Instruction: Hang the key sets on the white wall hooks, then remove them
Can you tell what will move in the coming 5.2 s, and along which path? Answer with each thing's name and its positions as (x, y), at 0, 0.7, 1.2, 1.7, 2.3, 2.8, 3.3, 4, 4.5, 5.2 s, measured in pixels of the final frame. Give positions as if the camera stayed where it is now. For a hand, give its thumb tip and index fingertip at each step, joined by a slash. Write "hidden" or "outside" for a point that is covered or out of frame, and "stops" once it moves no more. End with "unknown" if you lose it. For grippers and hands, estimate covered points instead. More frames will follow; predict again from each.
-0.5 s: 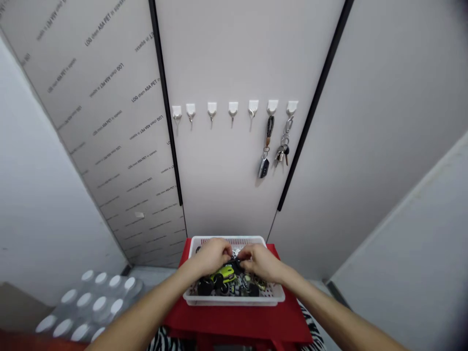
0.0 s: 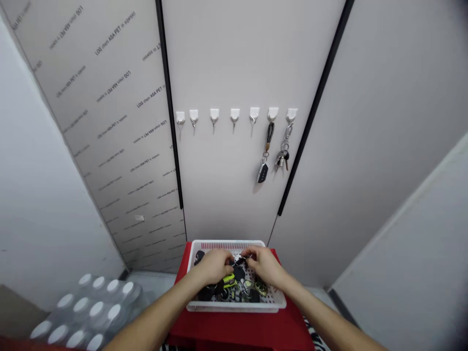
keychain with neon green tag and bow: (229, 280) (229, 280) (229, 280) (229, 280) (226, 278) (223, 273) (244, 247) (250, 232) (239, 233) (252, 186)
left hand: (231, 270)/(233, 267) (235, 268)/(238, 265) (235, 270)/(237, 265) (237, 257)/(245, 246) (219, 266)/(224, 270) (217, 260)/(224, 264) (232, 252)/(235, 248) (235, 245)/(235, 246) (238, 216)/(238, 221) (245, 180)/(243, 174)
right hand: (251, 261)/(240, 260) (247, 259)/(240, 259) (241, 250)/(239, 256) (244, 236)/(245, 246) (228, 295)/(222, 278) (231, 281)/(234, 281) (250, 246)/(250, 249) (265, 221)/(257, 220) (254, 234)/(250, 228) (255, 164)/(254, 171)

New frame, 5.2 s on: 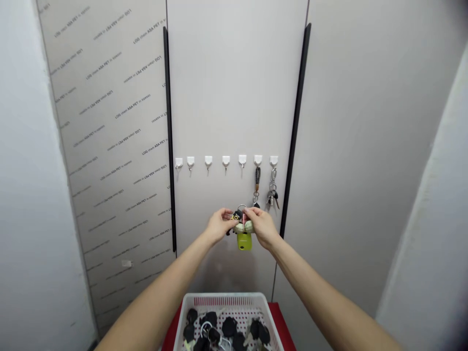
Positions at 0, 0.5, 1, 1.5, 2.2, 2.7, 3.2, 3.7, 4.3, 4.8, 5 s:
keychain with neon green tag and bow: (244, 230) (231, 252) (244, 255) (231, 239) (239, 219) (243, 216) (238, 214) stops
black keys on silver carabiner: (210, 333) (210, 333) (210, 333) (210, 333) (210, 333) (210, 333) (210, 333) (207, 350) (212, 337) (227, 311) (227, 306)
left hand: (236, 224)/(235, 217) (239, 227)/(239, 231) (233, 201)/(230, 195) (238, 199)/(234, 191) (242, 190)/(244, 194) (243, 189)/(243, 191) (228, 262)/(232, 260) (210, 326)/(214, 334) (209, 343)/(215, 336) (226, 310)/(226, 318) (227, 294)/(228, 307)
right hand: (244, 209)/(244, 215) (237, 232)/(233, 226) (237, 211)/(235, 213) (235, 206)/(235, 207) (244, 179)/(241, 181) (243, 177)/(241, 182) (237, 246)/(232, 243) outside/(211, 343) (227, 320)/(226, 330) (227, 284)/(229, 291) (230, 277)/(229, 279)

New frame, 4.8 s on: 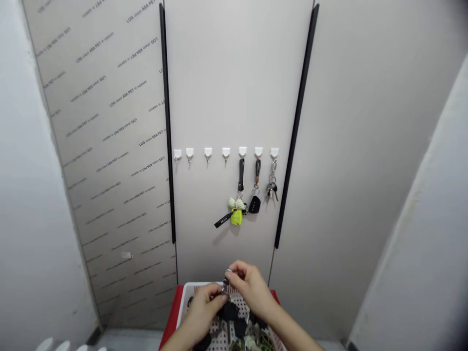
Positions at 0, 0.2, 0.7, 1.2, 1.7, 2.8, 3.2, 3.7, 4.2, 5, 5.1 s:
black keys on silver carabiner: (227, 297) (227, 293) (222, 234) (225, 177) (225, 179) stops
small bunch of black-headed keys: hidden hidden (211, 304) (211, 304) (211, 304) (211, 304) (211, 304) (211, 304) (208, 298) (210, 289) (213, 281)
left hand: (226, 297)/(226, 304) (227, 282)/(228, 294) (224, 230)/(225, 236) (221, 176)/(224, 179) (219, 186)/(220, 188) (208, 314)/(215, 303) (205, 295)/(208, 299) (201, 297)/(207, 292) (208, 282)/(208, 278) (207, 265)/(205, 259) (202, 263)/(202, 259)
right hand: (227, 272)/(229, 279) (230, 266)/(229, 268) (223, 219)/(221, 223) (224, 166)/(222, 169) (227, 175)/(224, 174) (231, 316)/(225, 304) (239, 292)/(233, 290) (249, 329)/(240, 322) (222, 310)/(216, 299) (217, 283)/(214, 289) (219, 273)/(217, 280)

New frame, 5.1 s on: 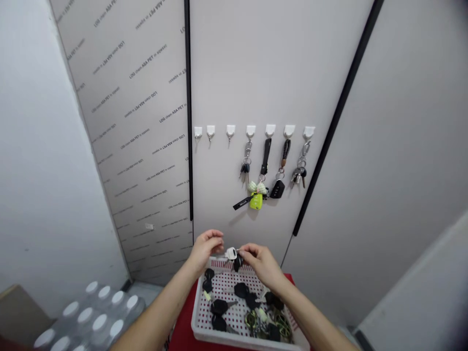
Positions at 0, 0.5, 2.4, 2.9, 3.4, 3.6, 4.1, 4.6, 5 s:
small bunch of black-headed keys: (235, 258) (232, 193) (229, 151) stops
black-headed keys on small ring: (245, 293) (245, 293) (245, 293) (245, 293) (245, 293) (245, 293) (249, 279) (226, 222) (211, 164)
pair of large black keys: (219, 313) hidden (219, 313) (224, 285) (224, 309) stops
left hand: (223, 240)/(223, 236) (227, 194)/(229, 190) unknown
right hand: (240, 252)/(237, 258) (235, 183)/(233, 187) (230, 314)/(222, 301) (235, 289)/(233, 293) (254, 273)/(248, 273) (267, 293)/(258, 284) (249, 268)/(247, 276) (229, 213)/(228, 216) (217, 155)/(215, 156)

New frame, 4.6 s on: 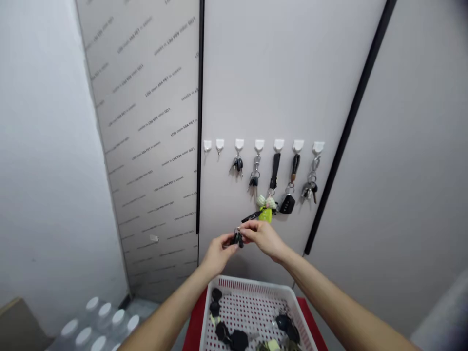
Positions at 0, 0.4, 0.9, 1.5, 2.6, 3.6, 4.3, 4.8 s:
black-headed keys on small ring: (236, 239) (222, 178) (215, 159) (217, 166) stops
black keys with small metal clasp: (286, 325) (286, 325) (286, 325) (286, 325) (281, 315) (236, 251) (223, 245) (215, 211)
left hand: (238, 246)/(240, 237) (221, 182)/(224, 181) (214, 161)/(215, 164) (214, 172)/(213, 173) (234, 326)/(241, 325) (237, 242)/(238, 246) (222, 228)/(223, 235) (209, 196)/(210, 201)
right hand: (240, 229)/(238, 232) (227, 169)/(224, 170) (222, 155)/(218, 153) (223, 162)/(219, 160) (286, 305)/(283, 311) (239, 247)/(239, 248) (233, 234)/(230, 231) (215, 200)/(211, 204)

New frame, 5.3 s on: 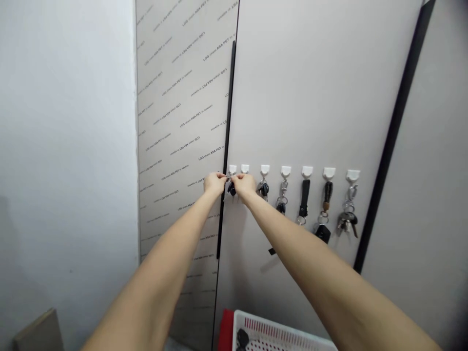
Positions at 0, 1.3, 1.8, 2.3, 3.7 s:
left hand: (226, 179)/(227, 179) (265, 298)/(271, 299) unknown
right hand: (232, 177)/(230, 181) (278, 287)/(276, 306) unknown

